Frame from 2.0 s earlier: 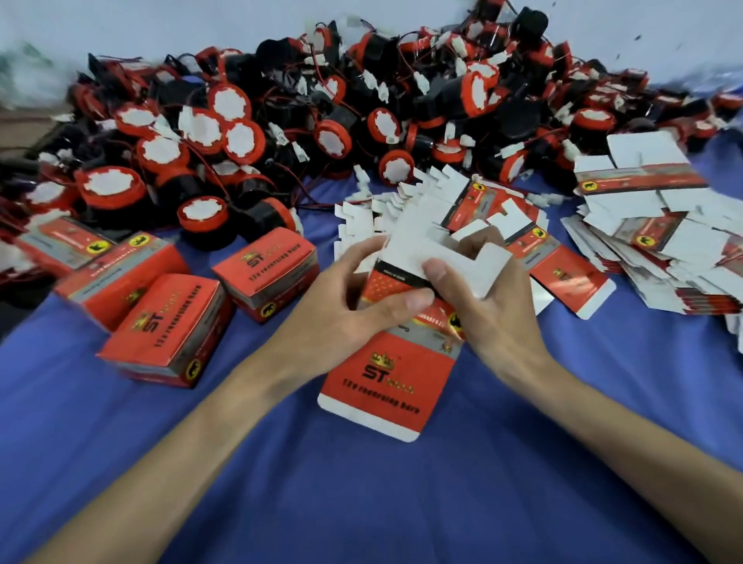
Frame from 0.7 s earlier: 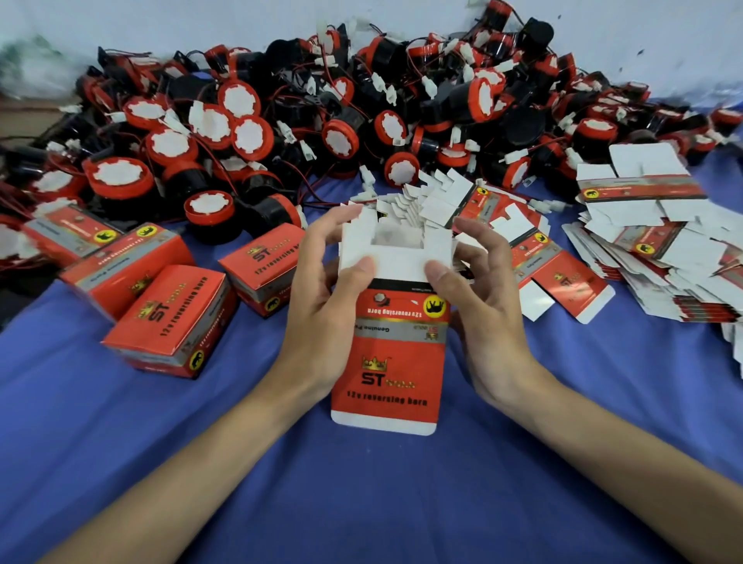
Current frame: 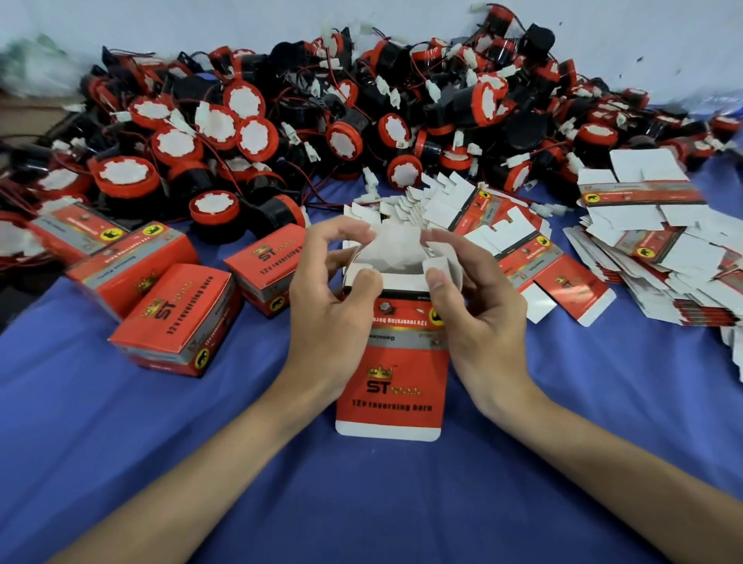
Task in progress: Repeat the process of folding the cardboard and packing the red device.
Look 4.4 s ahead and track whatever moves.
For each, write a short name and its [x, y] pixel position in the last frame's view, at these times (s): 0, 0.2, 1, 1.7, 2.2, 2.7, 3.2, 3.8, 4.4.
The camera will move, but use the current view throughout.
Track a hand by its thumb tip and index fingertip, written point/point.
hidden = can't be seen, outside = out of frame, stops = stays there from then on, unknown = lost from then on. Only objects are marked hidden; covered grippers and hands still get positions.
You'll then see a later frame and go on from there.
red cardboard horn box: [397, 326] [398, 329] [395, 349] [395, 339] [391, 321] [390, 339] [387, 336] [394, 333] [385, 277]
left hand: [374, 268]/[375, 230] [377, 268]/[391, 233] [389, 272]/[390, 297] [373, 267]/[378, 298] [347, 258]/[343, 292] [364, 258]/[362, 261] [358, 262]/[369, 258] [374, 256]/[376, 255] [388, 224]/[373, 226]
right hand: [428, 269]/[430, 234] [432, 269]/[425, 236] [420, 284]/[394, 240] [404, 283]/[397, 241] [390, 291]/[402, 228] [397, 289]/[389, 280] [401, 287]/[402, 242] [407, 286]/[401, 246] [389, 215]/[388, 223]

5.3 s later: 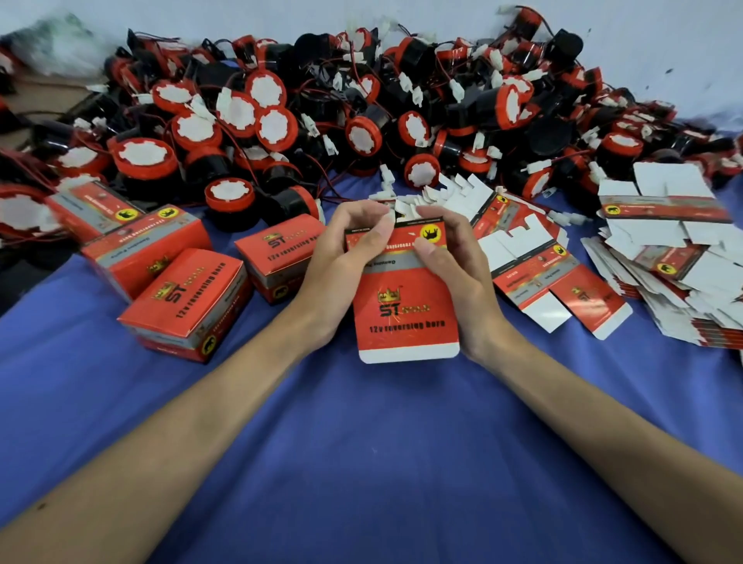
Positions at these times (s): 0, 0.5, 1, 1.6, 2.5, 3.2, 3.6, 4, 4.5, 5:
red cardboard horn box: [402, 285] [447, 253] [394, 234] [410, 241] [405, 244] [415, 237] [301, 163] [291, 160] [311, 166] [355, 217]
red and black horn: [290, 206] [290, 206] [290, 206] [290, 206] [290, 206] [290, 206] [328, 188] [366, 169] [414, 146] [376, 105]
left hand: [389, 221]/[391, 215] [452, 322]/[418, 189] [379, 236]/[380, 218] [389, 231]/[393, 213] [384, 240]/[384, 202] [426, 305]/[405, 216] [340, 206]/[337, 171] [329, 210]/[308, 178] [345, 231]/[314, 188] [365, 251]/[326, 204]
right hand: [417, 243]/[416, 213] [453, 210]/[439, 236] [407, 272]/[435, 195] [414, 258]/[423, 221] [419, 266]/[427, 215] [423, 262]/[408, 236] [389, 183]/[380, 169] unknown

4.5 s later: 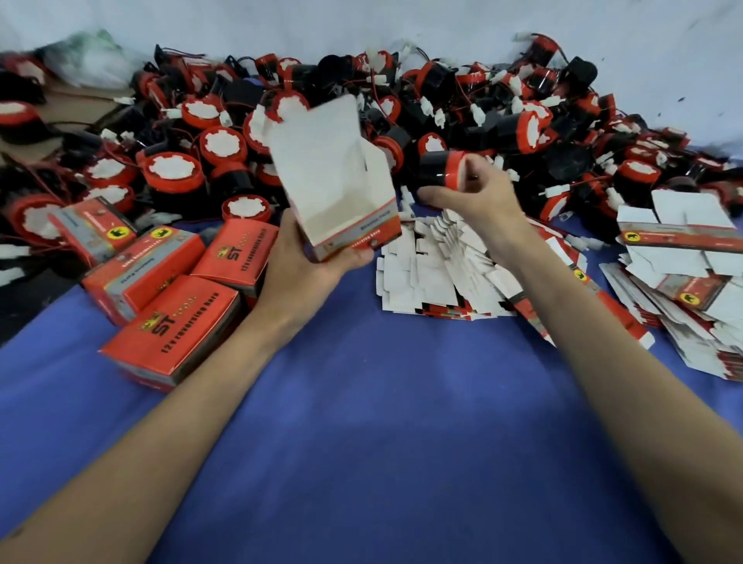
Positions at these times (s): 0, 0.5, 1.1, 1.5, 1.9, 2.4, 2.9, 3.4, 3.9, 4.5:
red cardboard horn box: [339, 186] [379, 237] [365, 247] [369, 240] [370, 246] [381, 248] [381, 244] [377, 264] [379, 248] [381, 249]
red and black horn: [443, 171] [419, 136] [381, 209] [369, 257] [364, 255] [371, 256] [371, 256] hidden hidden hidden
left hand: [370, 251]/[339, 207] [387, 271]/[350, 223] [381, 275]/[346, 241] [400, 275]/[361, 229] [366, 247]/[353, 229] [372, 251]/[358, 238] [373, 251]/[357, 236] [386, 258]/[370, 243] [373, 261]/[363, 242] [352, 241]/[366, 230]
right hand: [415, 193]/[429, 168] [392, 139]/[413, 134] [342, 237]/[356, 179] [358, 240]/[385, 243] [386, 241]/[390, 214] [400, 299]/[397, 231] [427, 215]/[423, 217] [365, 213]/[358, 210] [350, 245]/[360, 266] [350, 270]/[369, 280]

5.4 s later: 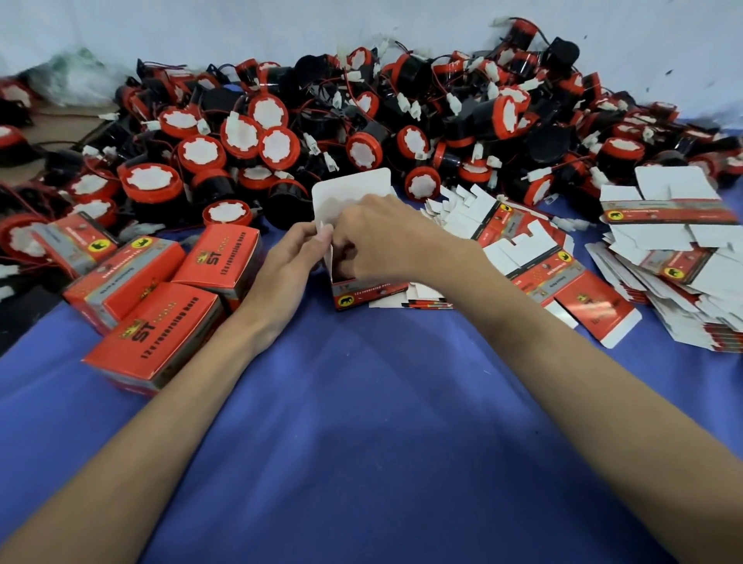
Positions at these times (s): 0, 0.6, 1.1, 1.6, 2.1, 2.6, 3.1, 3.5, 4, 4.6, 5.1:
red cardboard horn box: [358, 244] [346, 256] [353, 264] [360, 272] [355, 268] [346, 257] [352, 258] [363, 263] [362, 267] [367, 266] [333, 255]
left hand: [328, 228]/[343, 238] [365, 248]/[353, 224] [376, 272]/[361, 241] [353, 264]/[357, 233] [345, 263]/[350, 239] [364, 272]/[348, 230] [359, 266]/[352, 230] [360, 266]/[363, 225] [358, 265]/[363, 235] [360, 274]/[364, 242] [344, 262]/[345, 230]
right hand: [340, 259]/[355, 265] [371, 253]/[371, 249] [383, 235]/[368, 225] [372, 256]/[363, 224] [362, 260]/[361, 233] [378, 261]/[359, 217] [386, 246]/[384, 225] [381, 250]/[375, 222] [385, 246]/[382, 232] [384, 253]/[388, 253] [403, 262]/[427, 228]

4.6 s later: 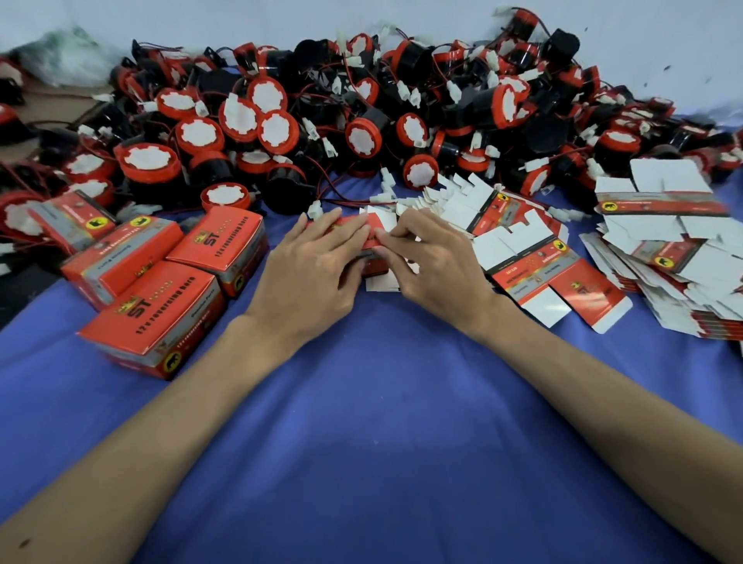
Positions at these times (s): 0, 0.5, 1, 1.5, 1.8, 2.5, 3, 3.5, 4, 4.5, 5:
red cardboard horn box: [366, 244] [333, 234] [290, 225] [292, 233] stops
red and white cardboard box blank: [502, 212] [502, 212] [515, 212] [468, 220] [462, 220] [450, 223] [461, 141] [432, 234] [446, 244] [446, 245] [431, 252]
left hand: [358, 257]/[362, 226] [342, 245]/[343, 213] [336, 256]/[342, 249] [363, 271]/[371, 263] [373, 275]/[382, 274] [387, 280]/[395, 281] [411, 300]/[406, 279] [332, 203]/[357, 196] [382, 266]/[384, 203] [386, 258]/[392, 215] [381, 271]/[395, 233]
right hand: [381, 237]/[385, 238] [400, 248]/[425, 215] [412, 223]/[424, 187] [463, 265]/[473, 245] [463, 243]/[461, 219] [447, 276]/[466, 230] [478, 131]/[517, 165] [446, 154]/[441, 185] [443, 161]/[440, 191] [440, 174]/[445, 200] [407, 210]/[407, 153]

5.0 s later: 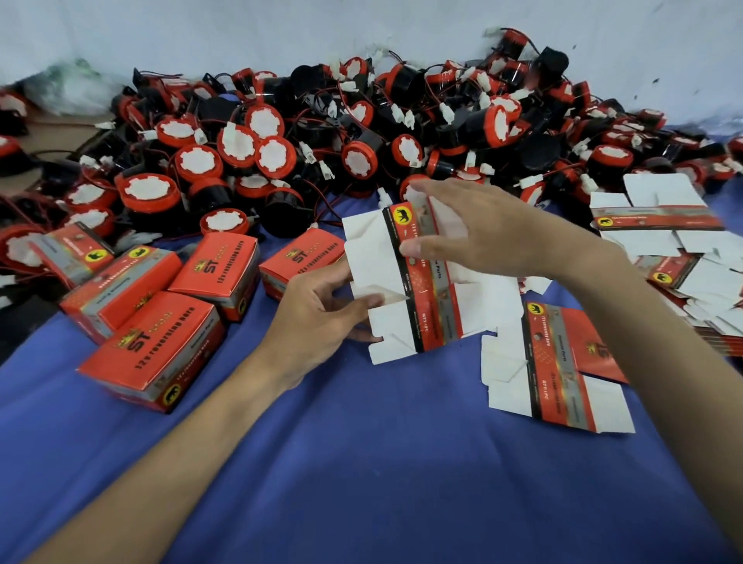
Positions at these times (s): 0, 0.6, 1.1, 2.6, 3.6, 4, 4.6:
red and white cardboard box blank: [430, 277] [414, 281] [405, 300] [362, 276] [365, 304] [368, 305] [375, 327]
left hand: [381, 296]/[393, 259] [373, 299]/[386, 276] [374, 301]/[380, 263] [341, 237]/[300, 191] [347, 252]/[368, 245] [344, 251]/[356, 250] [339, 261]/[357, 275]
right hand: [404, 239]/[403, 178] [387, 330]/[358, 206] [397, 342]/[329, 250] [358, 216]/[354, 203] [390, 236]/[357, 229] [381, 244]/[358, 262] [388, 256]/[364, 260]

